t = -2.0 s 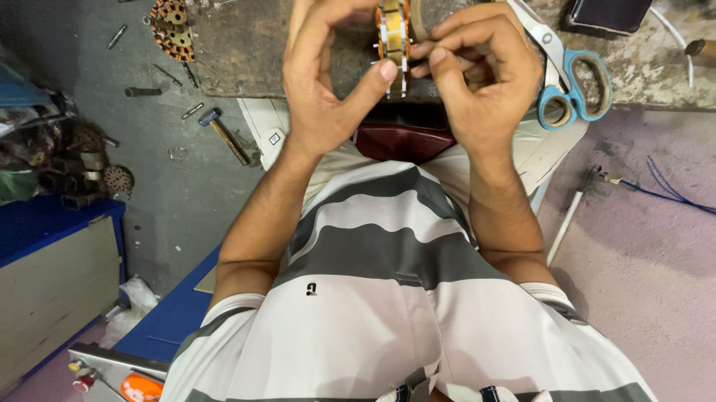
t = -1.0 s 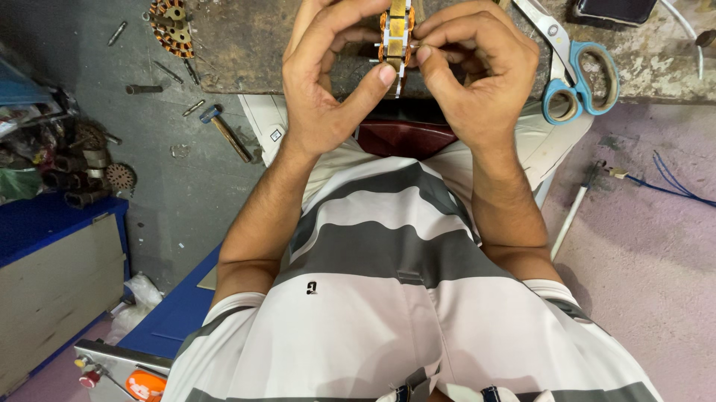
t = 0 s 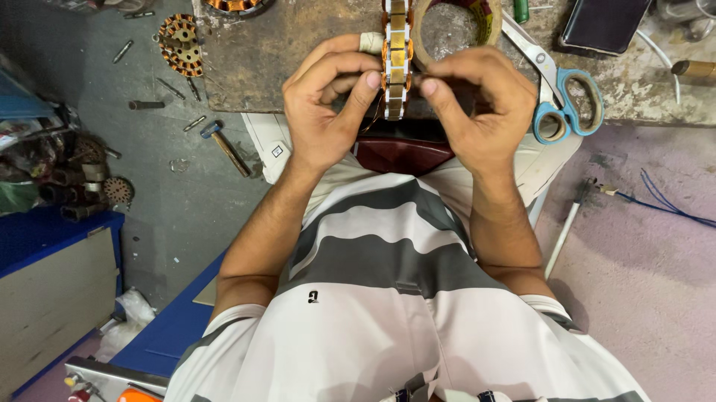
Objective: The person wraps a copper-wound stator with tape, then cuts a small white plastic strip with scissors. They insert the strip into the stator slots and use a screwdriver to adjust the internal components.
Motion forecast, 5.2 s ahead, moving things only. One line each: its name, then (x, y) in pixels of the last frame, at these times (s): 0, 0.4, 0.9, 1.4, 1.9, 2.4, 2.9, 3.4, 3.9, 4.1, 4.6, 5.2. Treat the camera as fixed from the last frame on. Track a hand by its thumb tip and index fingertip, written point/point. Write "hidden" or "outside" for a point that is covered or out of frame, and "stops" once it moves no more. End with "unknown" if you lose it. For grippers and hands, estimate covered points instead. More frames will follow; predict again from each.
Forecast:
copper-wound stator: (396, 56) (397, 55) (398, 48) (403, 48) (406, 47) (410, 38) (400, 36) (396, 38) (400, 44) (403, 46) (410, 28) (375, 58)
left hand: (375, 72)/(378, 61) (371, 74)/(369, 62) (314, 58)/(307, 48) (376, 64)/(373, 41) (377, 62)/(373, 59) (299, 36)/(285, 27) (376, 100)/(366, 92) (383, 93)/(371, 87) (381, 88)/(370, 84) (377, 97)/(367, 91) (364, 94)/(342, 84) (380, 106)/(373, 90)
right hand: (423, 78)/(433, 65) (415, 78)/(434, 44) (389, 102)/(444, 37) (389, 101)/(425, 51) (394, 106)/(428, 59) (398, 101)/(443, 51) (396, 102)/(444, 65) (392, 101)/(440, 65) (400, 103)/(430, 62) (409, 97)/(431, 62) (384, 95)/(385, 74) (384, 106)/(400, 94)

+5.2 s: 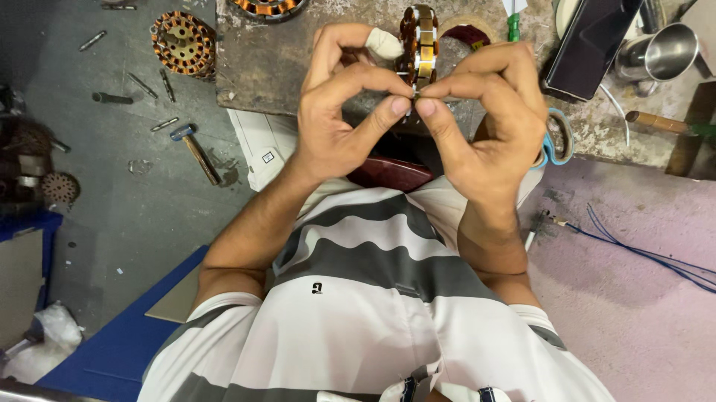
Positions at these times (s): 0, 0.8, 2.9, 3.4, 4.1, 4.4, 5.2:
copper-wound stator: (418, 54) (419, 63) (456, 78) (459, 82) (464, 72) (464, 72) (457, 74)
white plastic strip: hidden hidden hidden hidden hidden (500, 90) (487, 82)
left hand: (407, 102)/(401, 88) (396, 84)/(389, 78) (424, 153)/(424, 63) (440, 156)/(443, 74) (391, 103)/(417, 46) (410, 97)/(399, 67) (429, 104)/(418, 79)
right hand: (414, 101)/(432, 91) (442, 95)/(453, 88) unknown

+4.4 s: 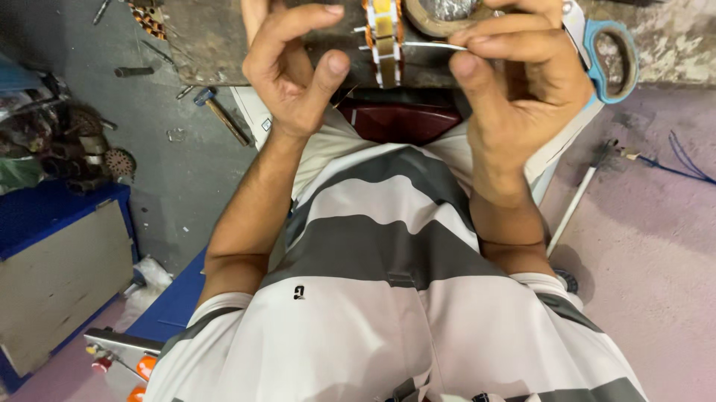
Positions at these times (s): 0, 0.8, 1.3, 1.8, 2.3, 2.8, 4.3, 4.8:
copper-wound stator: (384, 31) (383, 27) (383, 29) (381, 32) (372, 37) (364, 35) (364, 35) (373, 40)
white plastic strip: (434, 46) (421, 34) (419, 38) (392, 43) (372, 49) (343, 50) (343, 50) (353, 74)
left hand: (346, 61)/(332, 21) (372, 66)/(353, 34) (378, 65)/(358, 38) (377, 64)/(359, 36) (368, 67)/(350, 38) (356, 155)/(324, 127) (310, 71)/(304, 66) (383, 77)/(345, 14)
right hand: (451, 53)/(480, 49) (433, 40)/(453, 31) (428, 35)/(443, 24) (401, 41)/(420, 22) (407, 45)/(425, 27) (446, 92)/(459, 61) (399, 80)/(411, 70) (429, 41)/(444, 40)

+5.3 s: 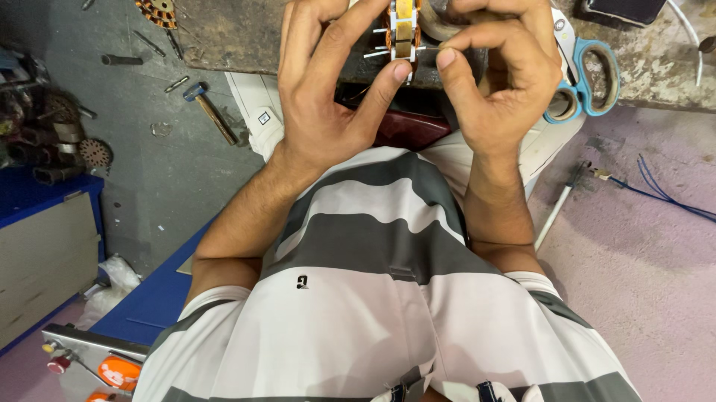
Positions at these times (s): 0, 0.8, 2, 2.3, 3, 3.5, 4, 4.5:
white plastic strip: (380, 54) (381, 55) (381, 59) (384, 60) (382, 58) (383, 51) (373, 38) (380, 35)
left hand: (408, 61)/outside (410, 65)/outside (374, 62)/(366, 55) (379, 67)/(367, 55) (385, 62)/(371, 54) (373, 59)/(356, 52) (304, 55)/(276, 20) (357, 45)/(360, 30)
right hand: (436, 45)/(450, 43) (430, 49)/(443, 43) (438, 64)/(453, 55) (446, 61)/(456, 45) (441, 38)/(456, 24) (403, 69)/(450, 8) (405, 64)/(442, 22) (404, 63)/(437, 27)

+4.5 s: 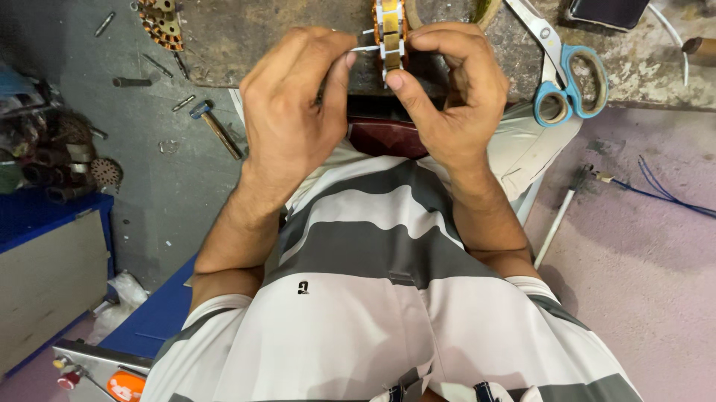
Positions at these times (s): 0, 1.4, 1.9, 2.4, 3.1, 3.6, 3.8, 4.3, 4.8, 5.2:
copper-wound stator: (390, 31) (389, 17) (390, 6) (385, 4) (361, 26) (380, 29) (380, 23) (375, 27) (374, 22) (378, 19)
white plastic strip: (366, 48) (361, 18) outside outside (341, 13) (355, 21) (362, 24) (350, 18) (346, 2) (349, 1)
left hand: (345, 58)/(347, 44) (355, 59)/(352, 34) (348, 31)/(334, 24) (342, 55)/(325, 49) (328, 75)/(308, 39) (363, 64)/(355, 55) (368, 67)/(360, 48) (347, 54)/(344, 50) (335, 31)/(330, 33) (349, 29)/(341, 29)
right hand: (390, 74)/(420, 39) (391, 48)/(426, 15) outside (366, 54)/(366, 25) (357, 59)/(373, 48) (383, 63)/(400, 51) (375, 63)/(391, 52) (384, 39)/(399, 30) (395, 28)/(401, 11) (401, 22)/(412, 2)

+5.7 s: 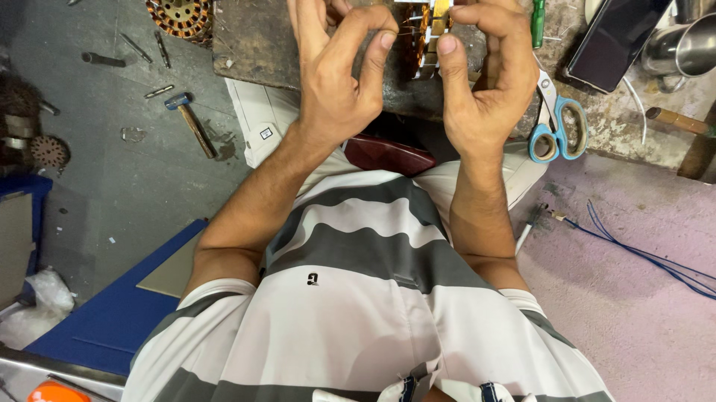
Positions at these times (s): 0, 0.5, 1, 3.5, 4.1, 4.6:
copper-wound stator: (433, 28) (435, 30) (436, 31) (463, 31) (480, 26) (485, 19)
white plastic strip: (408, 9) (412, 8) (416, 7) (448, 26) (457, 22) (458, 8)
left hand: (395, 29)/(390, 28) (405, 38)/(399, 35) (416, 39)/(414, 26) (460, 108)/(449, 16) (462, 87)/(438, 30) (467, 77)/(458, 31)
right hand: (444, 37)/(461, 19) (461, 39)/(471, 20) (448, 45)/(456, 36) unknown

